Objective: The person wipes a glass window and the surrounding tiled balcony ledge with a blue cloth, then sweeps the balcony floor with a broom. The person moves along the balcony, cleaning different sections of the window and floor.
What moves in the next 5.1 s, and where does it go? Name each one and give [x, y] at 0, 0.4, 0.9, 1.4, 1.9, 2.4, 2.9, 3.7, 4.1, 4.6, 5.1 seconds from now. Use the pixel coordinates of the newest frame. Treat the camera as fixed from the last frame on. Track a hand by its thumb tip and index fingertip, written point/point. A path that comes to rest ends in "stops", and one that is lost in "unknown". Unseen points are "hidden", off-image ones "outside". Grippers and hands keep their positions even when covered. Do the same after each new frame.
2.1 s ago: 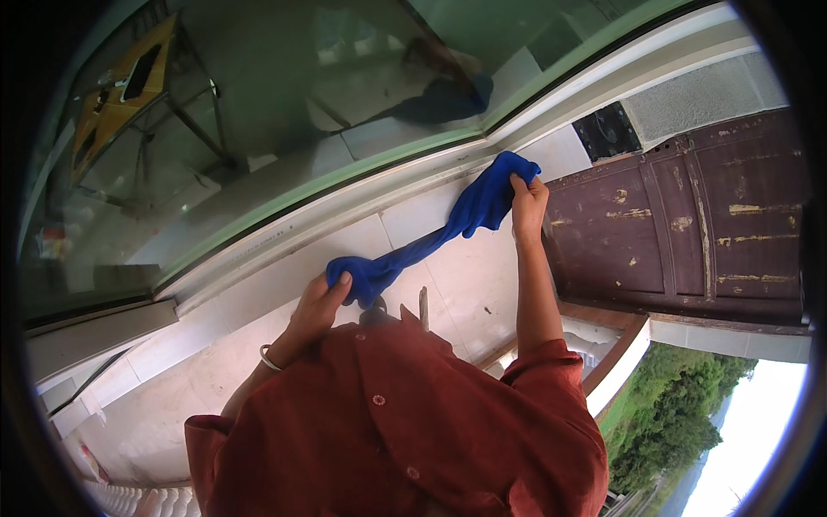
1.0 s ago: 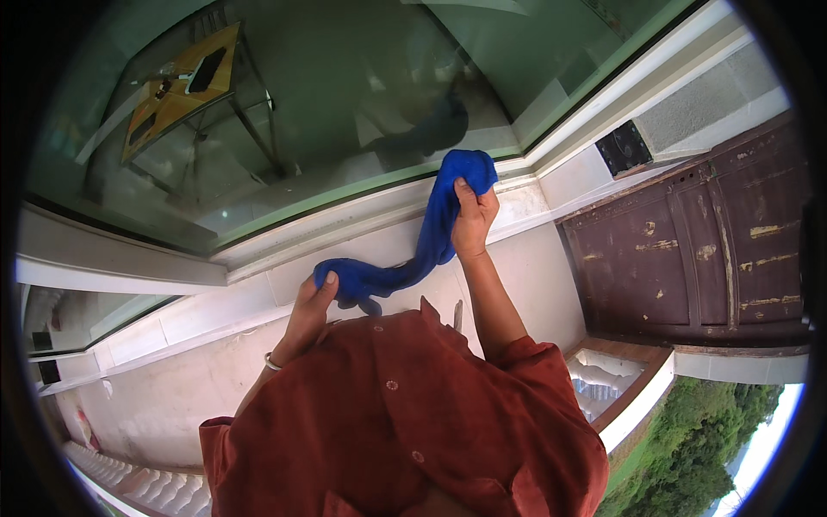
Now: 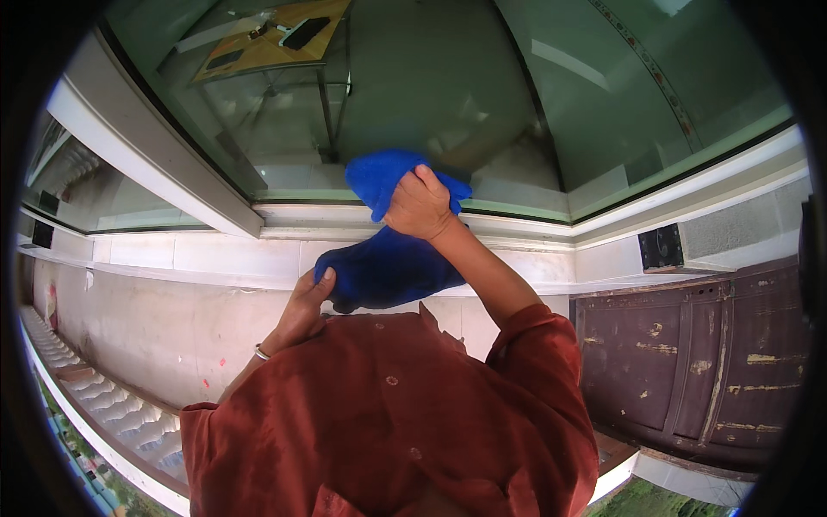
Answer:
blue cloth: [394, 252] [347, 265] [330, 287] [345, 285] [445, 295] [466, 347] [433, 333] [298, 280] [324, 262] [411, 218] [343, 250]
left hand: [331, 267]/[349, 265] [302, 278]/[322, 274] [290, 300]/[309, 295] [295, 308]/[315, 302] [357, 301]/[373, 304] [407, 320]/[413, 330] [345, 308]/[356, 320] [264, 296]/[283, 297] [282, 286]/[297, 292] [261, 260]/[288, 241] [276, 261]/[303, 253]
right hand: [382, 197]/[375, 185] [282, 226]/[268, 210] [281, 230]/[276, 224] [343, 226]/[330, 222] [522, 292]/[519, 258] [552, 351]/[544, 360] [535, 295]/[524, 300] [277, 220]/[270, 215] [353, 216]/[350, 211] [557, 32]/[628, 11] [297, 192]/[280, 165]

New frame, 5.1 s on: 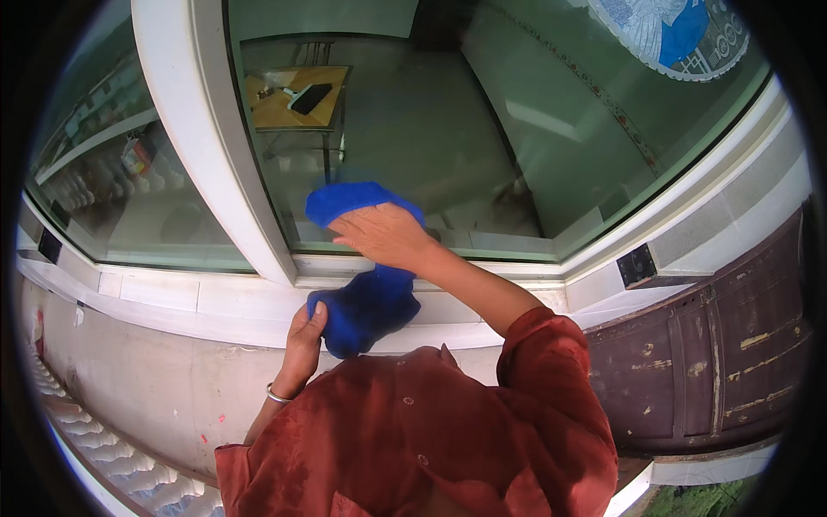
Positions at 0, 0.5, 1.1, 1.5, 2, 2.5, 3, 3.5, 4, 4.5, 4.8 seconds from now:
blue cloth: [380, 292] [363, 316] [383, 285] [396, 305] [491, 320] [505, 398] [488, 360] [449, 350] [474, 358] [513, 301] [506, 303]
left hand: [319, 303]/[339, 297] [328, 314]/[344, 315] [323, 316]/[337, 316] [355, 318]/[367, 324] [415, 320]/[424, 325] [450, 331]/[450, 342] [477, 329]/[474, 338] [459, 345]/[457, 343] [425, 342]/[431, 342] [481, 309]/[480, 303] [477, 316]/[480, 298]
right hand: [339, 242]/[327, 217] [328, 275]/[311, 263] [307, 277]/[301, 268] [419, 277]/[411, 264] [556, 332]/[576, 307] [563, 382]/[571, 363] [511, 373]/[516, 344] [443, 378]/[448, 335] [500, 352]/[503, 326] [547, 299]/[559, 291] [535, 291]/[541, 290]

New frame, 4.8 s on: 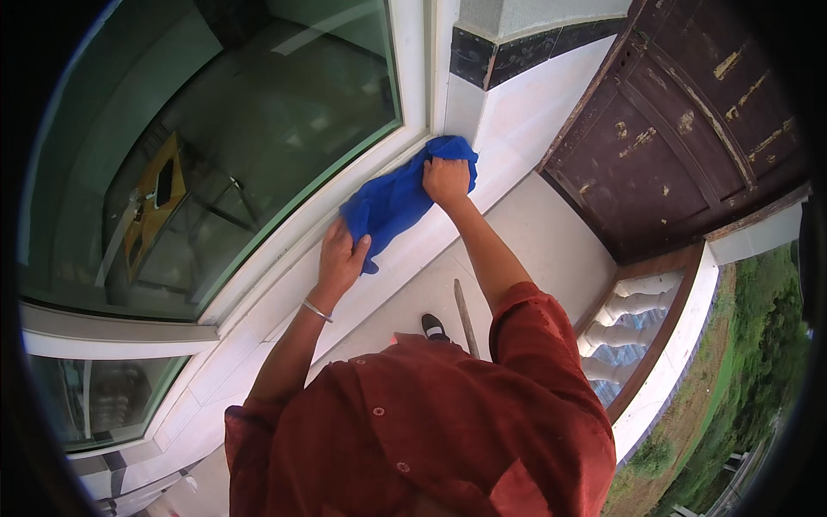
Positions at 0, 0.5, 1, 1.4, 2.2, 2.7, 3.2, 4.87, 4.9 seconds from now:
blue cloth: [398, 200] [402, 204] [399, 199] [399, 201] [383, 201] [399, 201] [357, 230] [345, 241] [345, 235]
left hand: [370, 239]/[361, 221] [378, 253]/[372, 232] [385, 250]/[373, 229] [385, 252]/[374, 229] [383, 248]/[372, 228] [384, 252]/[378, 229] [353, 274]/[354, 254] [237, 265]/[249, 246] [233, 260]/[247, 240]
right hand: [426, 164]/[434, 157] [428, 182]/[430, 159] [427, 165]/[432, 150] [428, 167]/[430, 156] [401, 199]/[401, 185] [432, 169]/[437, 151] [379, 219]/[377, 197] [465, 120]/[451, 138] [468, 112]/[450, 132]

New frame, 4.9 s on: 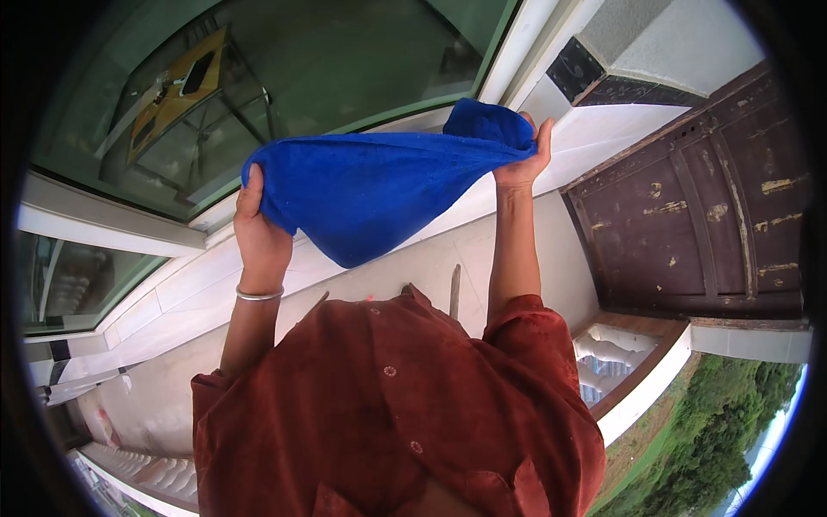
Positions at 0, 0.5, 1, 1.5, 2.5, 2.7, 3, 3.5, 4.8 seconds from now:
blue cloth: [384, 185] [409, 198] [414, 164] [406, 182] [236, 253] [237, 252] [226, 264] [181, 285] [239, 254]
left hand: [254, 169]/[276, 153] [323, 176]/[337, 174] [299, 177]/[320, 171] [370, 223]/[374, 188] [228, 278]/[220, 258] [235, 274]/[225, 253] [222, 287]/[212, 267] [185, 300]/[175, 285] [236, 270]/[224, 252]
right hand: [545, 116]/[522, 127] [502, 122]/[502, 127] [513, 100]/[509, 100] [445, 151]/[456, 145] [249, 251]/[246, 235] [250, 262]/[242, 235] [242, 278]/[247, 261] [194, 297]/[194, 281] [260, 271]/[267, 254]

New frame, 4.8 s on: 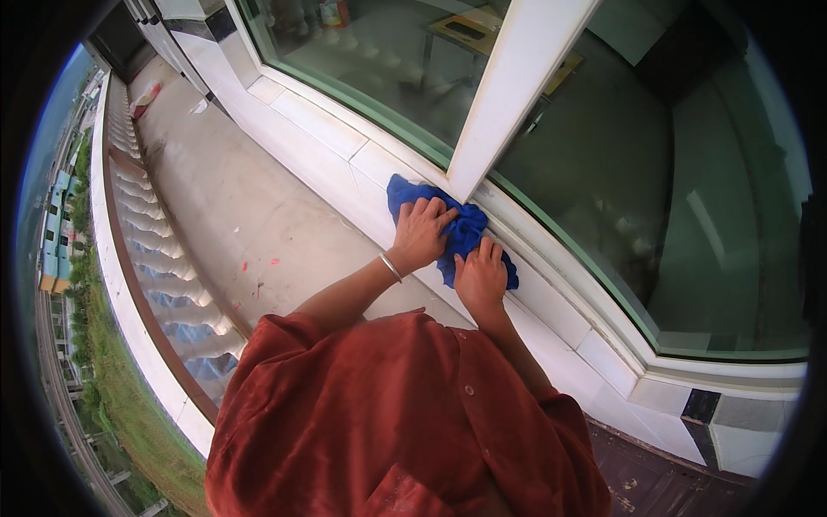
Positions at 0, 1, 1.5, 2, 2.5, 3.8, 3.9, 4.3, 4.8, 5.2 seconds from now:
blue cloth: [461, 229] [338, 134] [271, 113] [215, 143] [183, 145] [125, 129] [125, 131] [123, 130] [106, 192] [110, 201]
left hand: [445, 233]/[457, 213] [329, 138]/[335, 120] [264, 132]/[265, 117] [205, 146]/[212, 144] [168, 166]/[170, 169] [130, 136]/[130, 135] [129, 136]/[129, 135] [114, 137]/[116, 136] [93, 199]/[95, 200] [98, 207]/[100, 217]
right hand: [457, 258]/[475, 257] [338, 151]/[354, 146] [269, 126]/[276, 116] [216, 125]/[224, 127] [196, 121]/[198, 123] [118, 125]/[121, 126] [119, 123]/[123, 124] [134, 112]/[133, 113] [167, 103]/[170, 104] [173, 110]/[176, 111]

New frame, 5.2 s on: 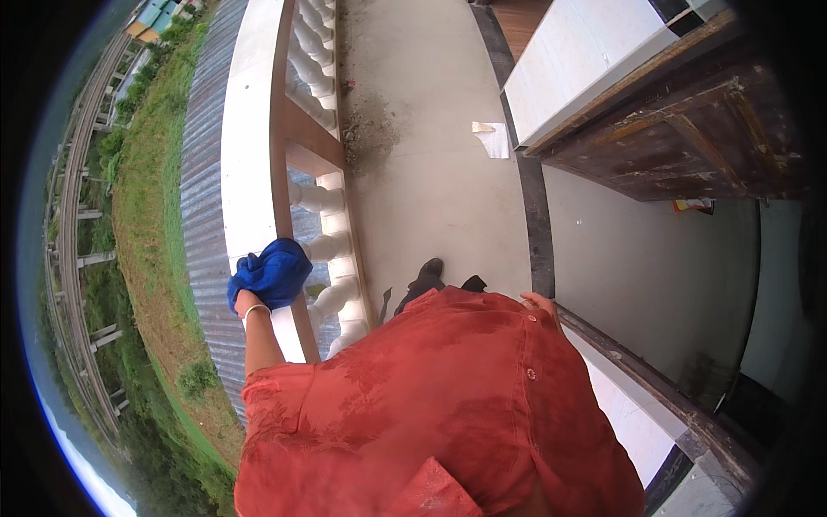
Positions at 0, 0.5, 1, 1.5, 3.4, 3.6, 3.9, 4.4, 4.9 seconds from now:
blue cloth: [273, 273] [284, 255] hidden hidden hidden hidden hidden hidden hidden
broom with silver handle and white head: [689, 446] [689, 446] [689, 446] [689, 446] [689, 446] [689, 446] [686, 449] [677, 456] [659, 490]
left hand: [240, 282]/[243, 295] [390, 216]/[379, 208] [521, 190]/[509, 188] [608, 184]/[598, 181] [713, 368]/[713, 369] [715, 379]/[716, 380] [711, 401]/[713, 404] [699, 415]/[700, 407] [697, 412]/[699, 405]
right hand: [521, 300]/[519, 293] [523, 298]/[520, 291] [582, 279]/[578, 276] [595, 288]/[591, 285] [647, 374]/[643, 371] [653, 395]/[652, 393] [659, 379]/[656, 376] [687, 340]/[683, 336] [690, 325]/[684, 323]

